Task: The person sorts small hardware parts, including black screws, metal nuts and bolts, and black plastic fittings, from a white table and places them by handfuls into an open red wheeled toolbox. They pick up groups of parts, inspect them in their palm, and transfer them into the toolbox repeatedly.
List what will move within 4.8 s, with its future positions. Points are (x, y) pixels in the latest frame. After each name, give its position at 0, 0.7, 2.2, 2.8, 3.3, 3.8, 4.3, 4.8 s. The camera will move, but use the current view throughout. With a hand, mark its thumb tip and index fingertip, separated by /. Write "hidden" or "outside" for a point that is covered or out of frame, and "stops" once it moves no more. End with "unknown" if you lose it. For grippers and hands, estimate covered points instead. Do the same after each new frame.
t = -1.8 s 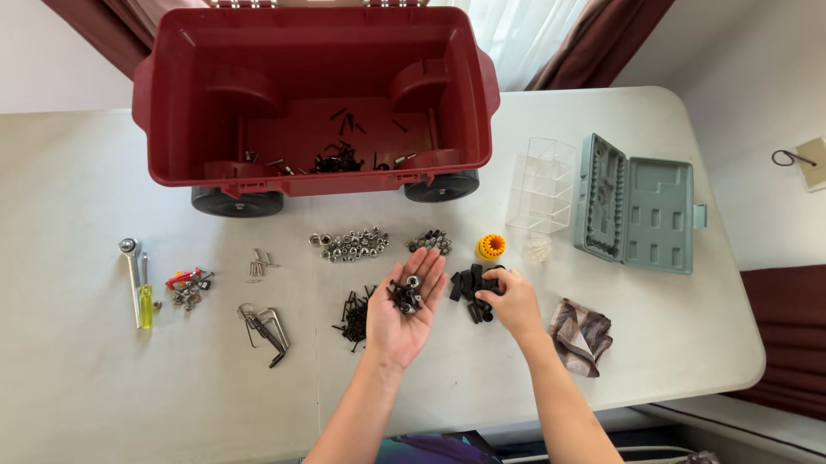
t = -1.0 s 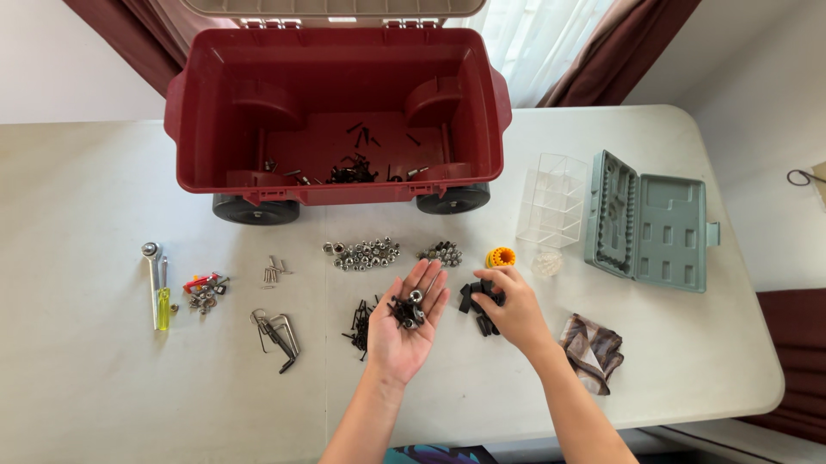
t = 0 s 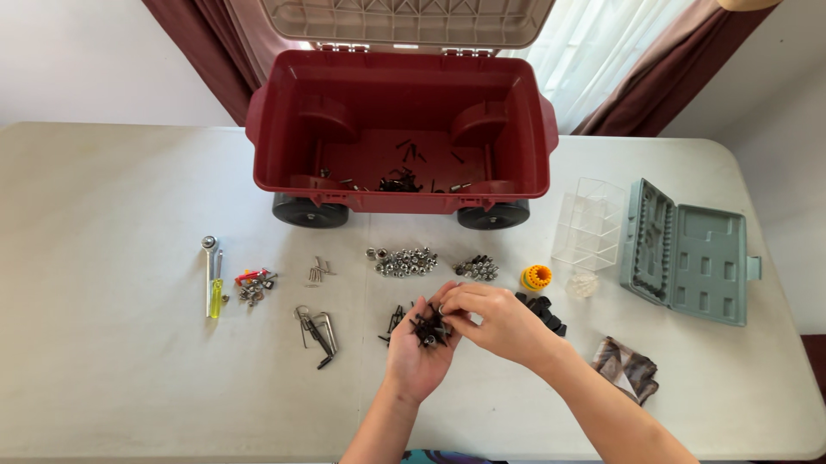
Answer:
handful of black screws and metal parts: (430, 327) (323, 314) (305, 319) (309, 327) (311, 323) (315, 324) (326, 327) (323, 323)
small silver nut: hidden hidden hidden hidden hidden (321, 335) (356, 336) (404, 286)
left hand: (420, 301)/(452, 286) (309, 288)/(339, 265) (288, 293)/(319, 268) (292, 302)/(323, 274) (293, 299)/(325, 271) (302, 305)/(330, 271) (312, 310)/(338, 278) (312, 305)/(336, 277)
right hand: (451, 323)/(448, 310) (413, 277)/(415, 261) (329, 301)/(328, 291) (327, 326)/(323, 317) (349, 328)/(330, 309) (323, 349)/(332, 335) (359, 337)/(358, 338) (407, 290)/(413, 301)

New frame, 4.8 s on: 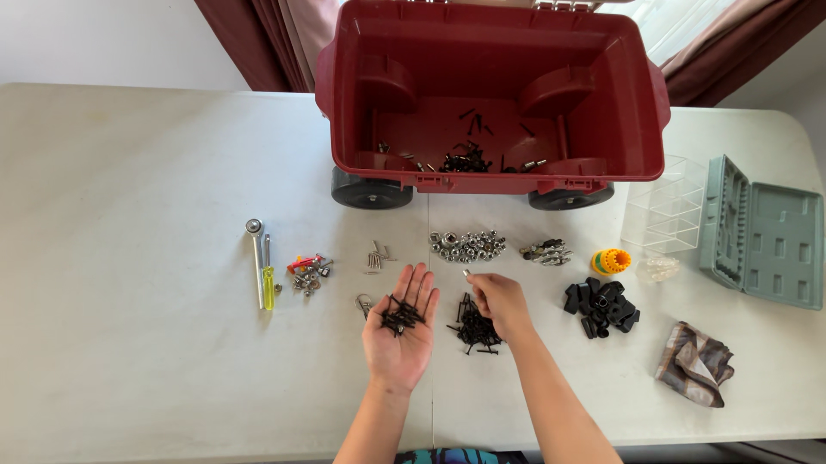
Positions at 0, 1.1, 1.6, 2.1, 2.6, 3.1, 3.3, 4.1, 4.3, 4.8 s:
handful of black screws and metal parts: (400, 316) (382, 307) (298, 334) (260, 361) (292, 338) (347, 316) (357, 311) (288, 314) (257, 331) (243, 348)
small silver nut: (466, 273) (469, 286) (404, 292) hidden hidden hidden hidden hidden hidden hidden
left hand: (387, 297)/(410, 266) (368, 289)/(391, 258) (272, 316)/(285, 281) (232, 347)/(242, 311) (265, 322)/(284, 284) (322, 294)/(354, 255) (336, 289)/(371, 253) (263, 296)/(283, 258) (231, 318)/(246, 275) (215, 337)/(230, 295)
right hand: (471, 277)/(476, 289) (499, 266)/(462, 270) (421, 272)/(395, 281) (337, 247)/(334, 263) (348, 271)/(342, 261) (365, 346)/(358, 331) (364, 338)/(352, 326) (396, 267)/(393, 261) (380, 271)/(381, 265) (321, 270)/(318, 265)

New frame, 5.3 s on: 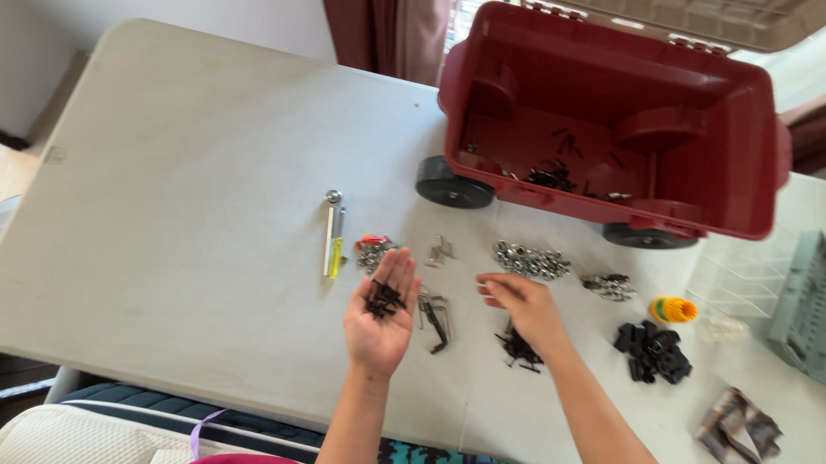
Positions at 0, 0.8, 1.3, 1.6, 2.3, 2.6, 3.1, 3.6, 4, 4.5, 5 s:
pile of black screws: (520, 345) (520, 345) (537, 326) (528, 327) (514, 330) (521, 335) (519, 347) stops
left hand: (367, 281)/(391, 252) (496, 318)/(493, 312) (508, 332)/(509, 318) (498, 343)/(506, 332) (486, 372)/(501, 343) (495, 364)/(504, 337) (528, 309)/(532, 271) (538, 239)/(539, 197) (529, 176)/(528, 142) (528, 134)/(522, 118) (527, 138)/(519, 125)
right hand: (492, 284)/(481, 279) (547, 324)/(542, 316) (540, 336)/(536, 324) (525, 345)/(519, 329) (530, 372)/(521, 344) (544, 359)/(545, 332) (608, 318)/(607, 291) (657, 245)/(651, 224) (651, 202)/(643, 183) (621, 178)/(611, 159) (566, 208)/(542, 171)

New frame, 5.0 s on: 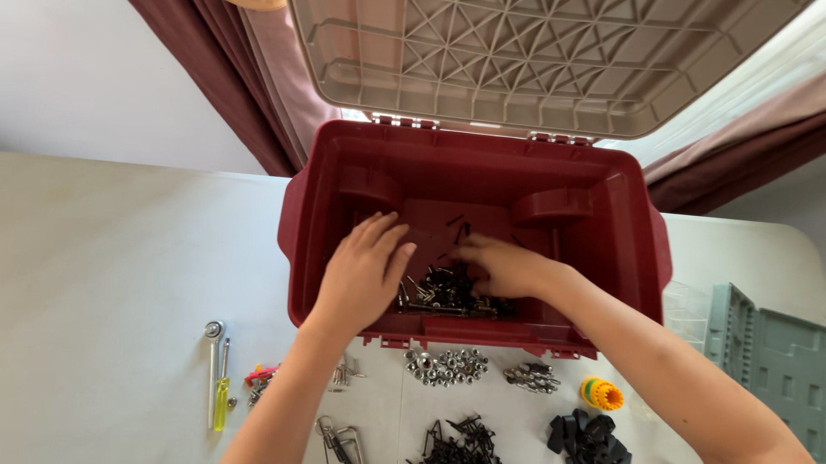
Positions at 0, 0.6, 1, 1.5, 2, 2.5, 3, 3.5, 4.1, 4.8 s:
handful of mixed hardware and black fittings: hidden hidden hidden hidden (454, 269) (470, 258) (499, 257) (492, 420) outside (533, 463)
left hand: (408, 247)/(400, 228) (407, 245)/(400, 229) (406, 244)/(399, 228) (404, 244)/(398, 228) (404, 247)/(397, 232) (399, 245)/(393, 232) (416, 232)/(436, 223) (466, 356)/(494, 358) (490, 408)/(521, 411) (523, 424)/(550, 427)
right hand: (479, 295)/(449, 255) (476, 300)/(423, 285) (474, 303)/(430, 298) (472, 305)/(427, 291) (468, 289)/(441, 270) (472, 278)/(462, 268) (495, 282)/(484, 272) (495, 454)/(477, 436) outside (569, 457)/(554, 442)

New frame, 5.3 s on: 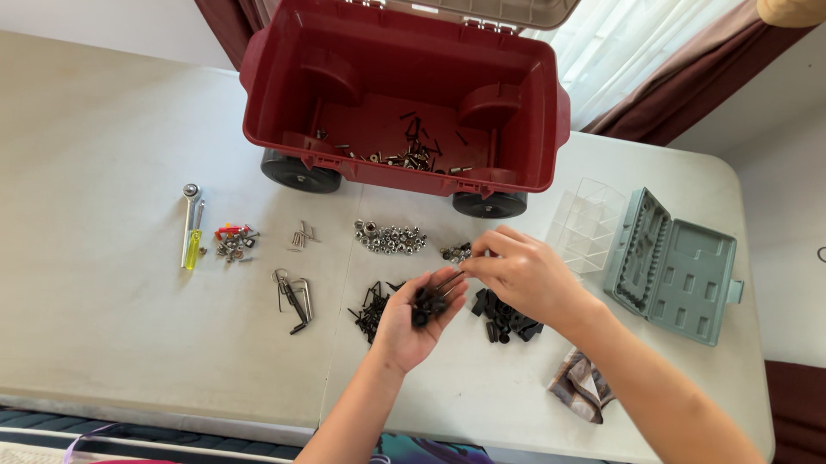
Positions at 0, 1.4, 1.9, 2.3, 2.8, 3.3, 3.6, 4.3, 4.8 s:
handful of mixed hardware and black fittings: (429, 305) (233, 284) (257, 288) (276, 289) (301, 286) (306, 287) (306, 286) (332, 296) (378, 314)
thin metal hex key: (450, 280) (329, 303) hidden hidden hidden hidden hidden hidden hidden
few black plastic caps: hidden hidden hidden hidden (348, 286) (340, 313) (333, 302) (356, 306) (386, 306)
left hand: (424, 276)/(449, 272) (220, 259)/(247, 240) (243, 263)/(277, 245) (263, 260)/(301, 243) (287, 260)/(325, 244) (292, 260)/(331, 244) (289, 261)/(329, 247) (321, 269)/(364, 263) (363, 278)/(407, 275)
right hand: (477, 271)/(463, 268) (331, 308)/(338, 301) (304, 285)/(311, 266) (285, 305)/(282, 285) (330, 285)/(330, 278) (306, 315)/(313, 306) (346, 296)/(348, 296) (322, 308)/(329, 281) (395, 307)/(385, 296)

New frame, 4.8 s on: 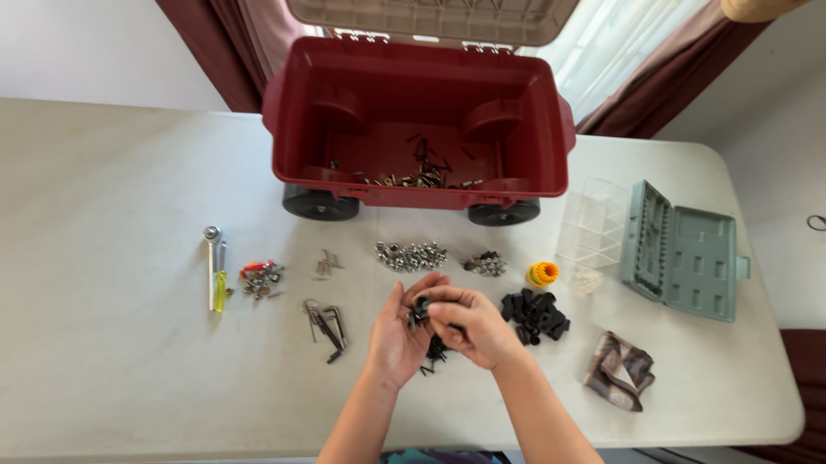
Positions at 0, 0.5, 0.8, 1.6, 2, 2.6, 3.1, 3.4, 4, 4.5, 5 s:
pile of black plastic fittings: (536, 316) (536, 316) (536, 316) (528, 300) (529, 304) (540, 308) stops
handful of mixed hardware and black fittings: (416, 317) (438, 307) (448, 307) (456, 309) (453, 312) (468, 313) (467, 315) (462, 318) (449, 301) (423, 297) (381, 294)
few black plastic caps: (425, 307) (529, 285) (531, 299) hidden hidden hidden hidden hidden hidden hidden hidden
left hand: (395, 284)/(436, 275) (417, 281)/(452, 272) (429, 281)/(461, 272) (437, 284)/(468, 276) (433, 287)/(464, 277) (451, 288)/(482, 276) (445, 288)/(482, 281) (440, 289)/(477, 279) (422, 271)/(459, 259) (394, 266)/(442, 257) (346, 265)/(396, 254)
right hand: (435, 306)/(422, 298) (507, 289)/(513, 281) (522, 307)/(522, 292) (506, 330)/(513, 299) (487, 345)/(483, 316) (509, 311)/(511, 284) (488, 309)/(478, 288) (486, 306)/(485, 295) (477, 289)/(467, 290) (420, 308)/(414, 288) (398, 260)/(383, 274)

